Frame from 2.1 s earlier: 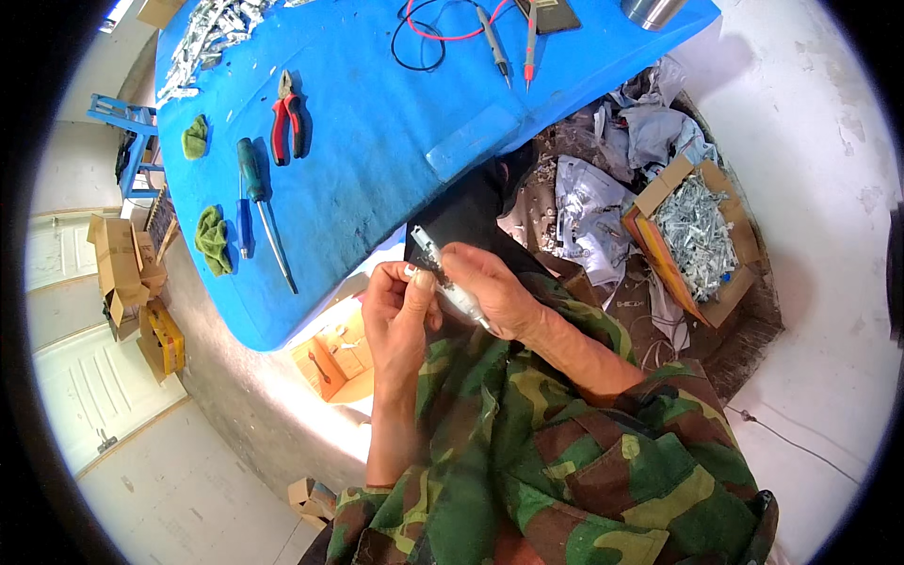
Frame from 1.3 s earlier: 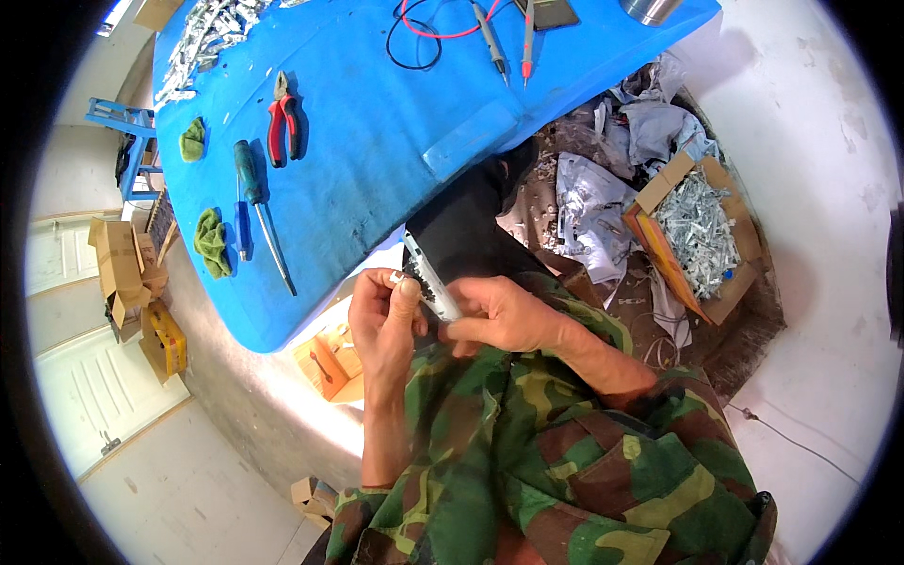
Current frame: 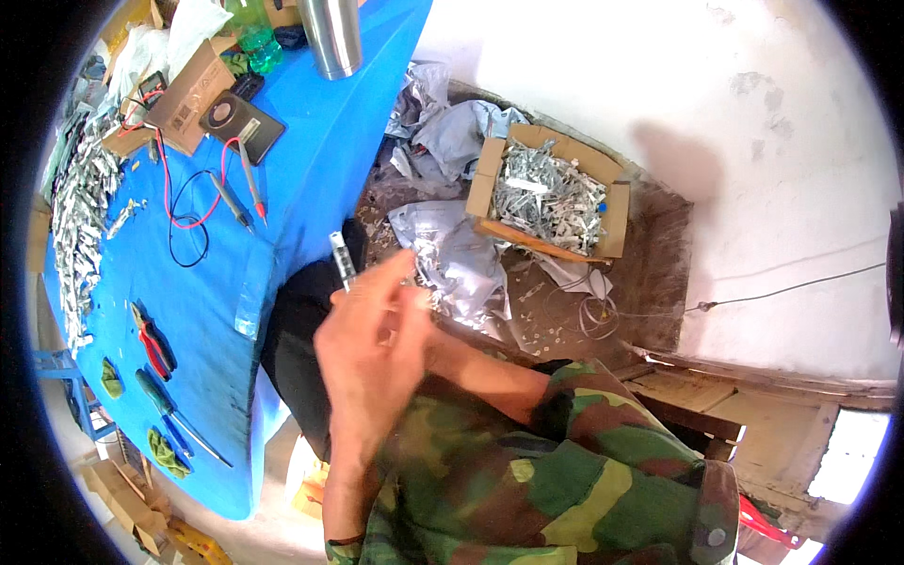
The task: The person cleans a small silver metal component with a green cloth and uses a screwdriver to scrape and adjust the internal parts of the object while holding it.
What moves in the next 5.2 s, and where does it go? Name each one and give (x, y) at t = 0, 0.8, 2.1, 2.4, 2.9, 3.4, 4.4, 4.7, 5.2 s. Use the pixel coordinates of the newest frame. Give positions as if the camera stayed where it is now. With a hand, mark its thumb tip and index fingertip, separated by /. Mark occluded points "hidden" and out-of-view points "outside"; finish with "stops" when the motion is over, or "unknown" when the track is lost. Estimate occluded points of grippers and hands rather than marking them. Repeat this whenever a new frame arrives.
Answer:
slim silver and white metal component: (343, 263) (314, 320) (289, 343) (295, 353) (295, 353) (300, 344) (308, 369) (317, 363) (321, 373)
red-handled pliers: (151, 340) (151, 340) (151, 340) (151, 340) (152, 323) (215, 397) (317, 408) (302, 410) (303, 397)
left hand: (412, 293)/(400, 254) (292, 300)/(291, 289) (301, 393)/(285, 376) (217, 393)/(205, 391) (175, 328)/(162, 338) (216, 437)/(236, 414) (344, 425)/(351, 397) (325, 420)/(321, 404) (322, 415)/(277, 394)
right hand: (368, 294)/(343, 288) (360, 326)/(336, 323) (294, 331)/(282, 323) (289, 335)/(282, 334) (285, 334)/(281, 342) (288, 318)/(282, 331) (300, 350)/(285, 353) (303, 342)/(297, 347) (303, 346)/(297, 352)

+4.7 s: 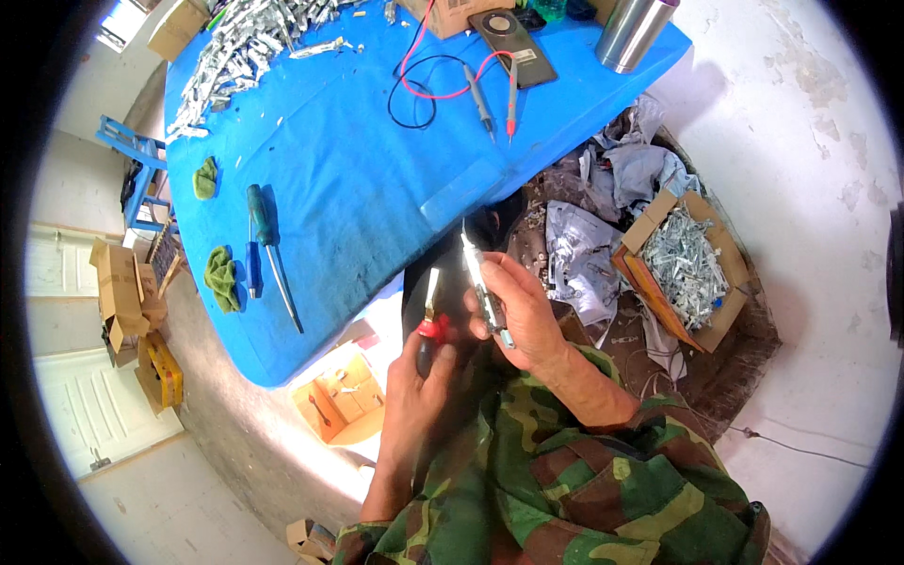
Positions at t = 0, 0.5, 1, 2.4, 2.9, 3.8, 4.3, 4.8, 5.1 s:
slim silver and white metal component: (484, 290) (484, 301) (476, 308) (458, 317) (455, 315) (458, 265) (456, 266) (472, 256) (474, 256)
red-handled pliers: (431, 323) (438, 313) (423, 308) (421, 310) (420, 311) (427, 311) (424, 308) (428, 303) (437, 299)
left hand: (448, 346)/(446, 329) (436, 339)/(411, 295) (414, 339)/(385, 294) (416, 330)/(389, 294) (421, 337)/(387, 297) (432, 336)/(392, 302) (430, 331)/(395, 299) (430, 329)/(395, 296) (439, 325)/(405, 292)
right hand: (486, 263)/(470, 265) (485, 266)/(470, 269) (474, 276)/(462, 267) (457, 289)/(448, 276) (456, 283)/(443, 275) (457, 280)/(461, 251) (456, 282)/(460, 251) (471, 272)/(476, 245) (472, 270)/(481, 242)

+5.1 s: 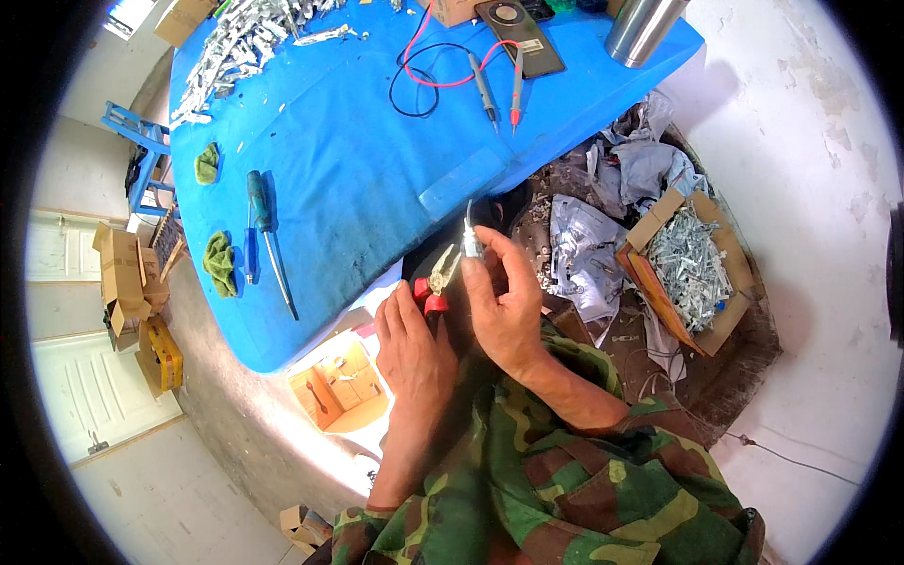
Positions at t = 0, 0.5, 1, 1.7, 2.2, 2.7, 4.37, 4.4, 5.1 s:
slim silver and white metal component: (472, 247) (468, 251) (464, 267) (494, 278) (500, 275) (514, 258) (346, 202) (348, 206) (367, 199)
red-handled pliers: (434, 290) (433, 285) (430, 281) (436, 278) (439, 278) (412, 290) (251, 316) (249, 316) (245, 326)
left hand: (435, 316)/(401, 282) (431, 312)/(400, 275) (428, 307)/(408, 279) (425, 310)/(414, 279) (435, 301)/(422, 281) (427, 305)/(422, 299) (265, 317)/(236, 316) (264, 317)/(235, 316) (322, 283)/(299, 272)
right hand: (469, 262)/(479, 233) (460, 266)/(473, 239) (459, 260)/(467, 236) (495, 259)/(477, 246) (513, 257)/(485, 257) (529, 241)/(497, 237) (362, 203)/(359, 190) (362, 203)/(359, 189) (390, 199)/(388, 188)

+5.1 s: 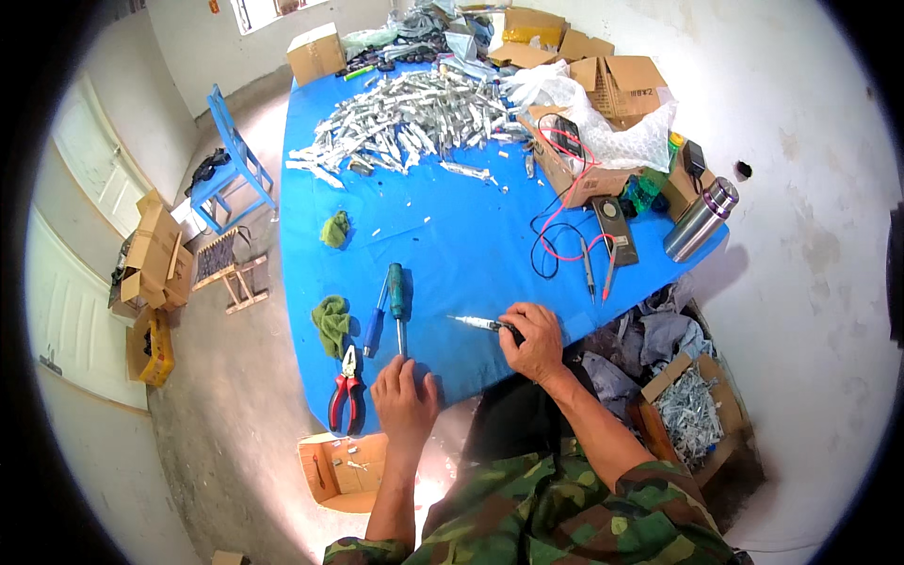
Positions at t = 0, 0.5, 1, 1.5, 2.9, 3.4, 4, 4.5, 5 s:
left hand: (426, 378)/(411, 363) (417, 378)/(402, 365) (405, 379)/(391, 368) (409, 378)/(399, 370) (436, 366)/(415, 355) (435, 360)/(415, 352) (433, 367)/(415, 359) (426, 374)/(409, 367) (333, 331)/(320, 316)
right hand: (505, 331)/(506, 322) (502, 337)/(502, 326) (492, 343)/(496, 329) (491, 343)/(496, 328) (512, 327)/(517, 319) (511, 315)/(516, 309) (508, 323)/(513, 312) (513, 345)/(518, 329) (512, 351)/(517, 333)

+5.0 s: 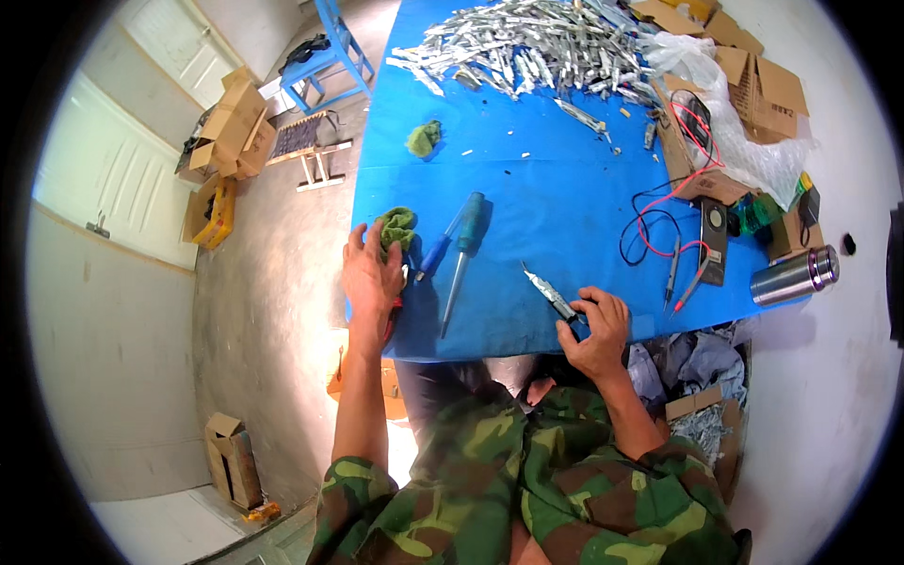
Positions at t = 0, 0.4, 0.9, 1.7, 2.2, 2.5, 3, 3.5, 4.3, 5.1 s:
slim silver and white metal component: (557, 299) (555, 302) (570, 319) (531, 285) (549, 308) (531, 286) (546, 306) (528, 283) (548, 308) (549, 309)
larger green cloth: (397, 229) (431, 225) (560, 295) (561, 297) (529, 272) (562, 298) (523, 272) (552, 292) (531, 279) (531, 282)
left hand: (390, 244)/(380, 225) (422, 240)/(424, 224) (543, 306)/(546, 292) (545, 314)/(548, 304) (516, 273)/(514, 265) (546, 314)/(547, 305) (511, 278)/(512, 270) (533, 304)/(536, 293) (517, 290)/(519, 279) (517, 291)/(519, 279)

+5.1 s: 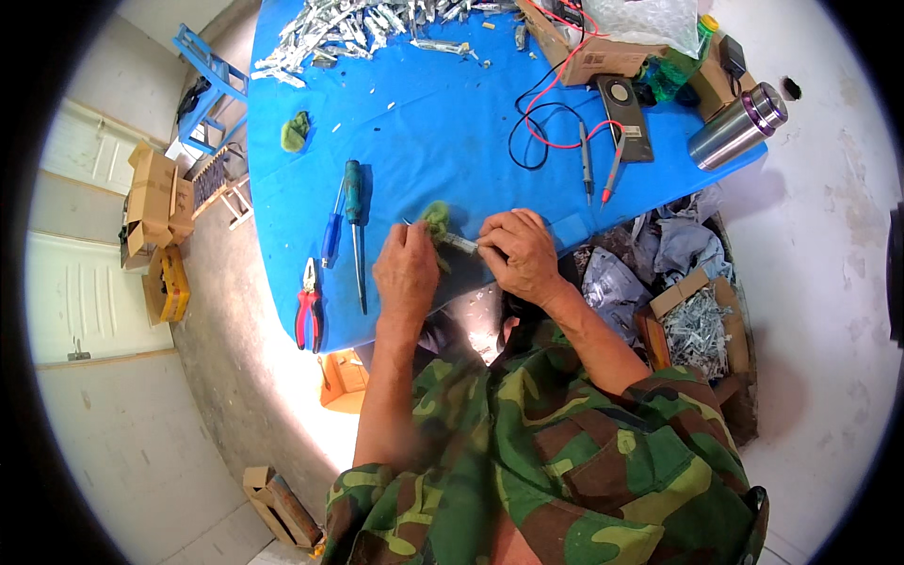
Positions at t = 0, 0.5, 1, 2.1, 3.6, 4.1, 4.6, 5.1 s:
slim silver and white metal component: (465, 246) (438, 232) (463, 247) (480, 249) (471, 271) (468, 261) (464, 264) (454, 260)
larger green cloth: (436, 225) (470, 231) (434, 223) (463, 230) (447, 243) (427, 233) (427, 233) (408, 241)
left hand: (427, 238)/(425, 226) (458, 252)/(458, 238) (428, 233)/(426, 225) (450, 246)/(449, 239) (435, 255)/(435, 244) (413, 249)/(413, 234) (418, 247)/(415, 235) (480, 296)/(469, 273)
right hand: (487, 249)/(491, 247) (491, 247)/(493, 242) (487, 249)/(491, 245) (485, 253)/(487, 245) (489, 288)/(491, 290) (496, 286)/(497, 288) (487, 289)/(489, 294) (484, 290)/(484, 295)

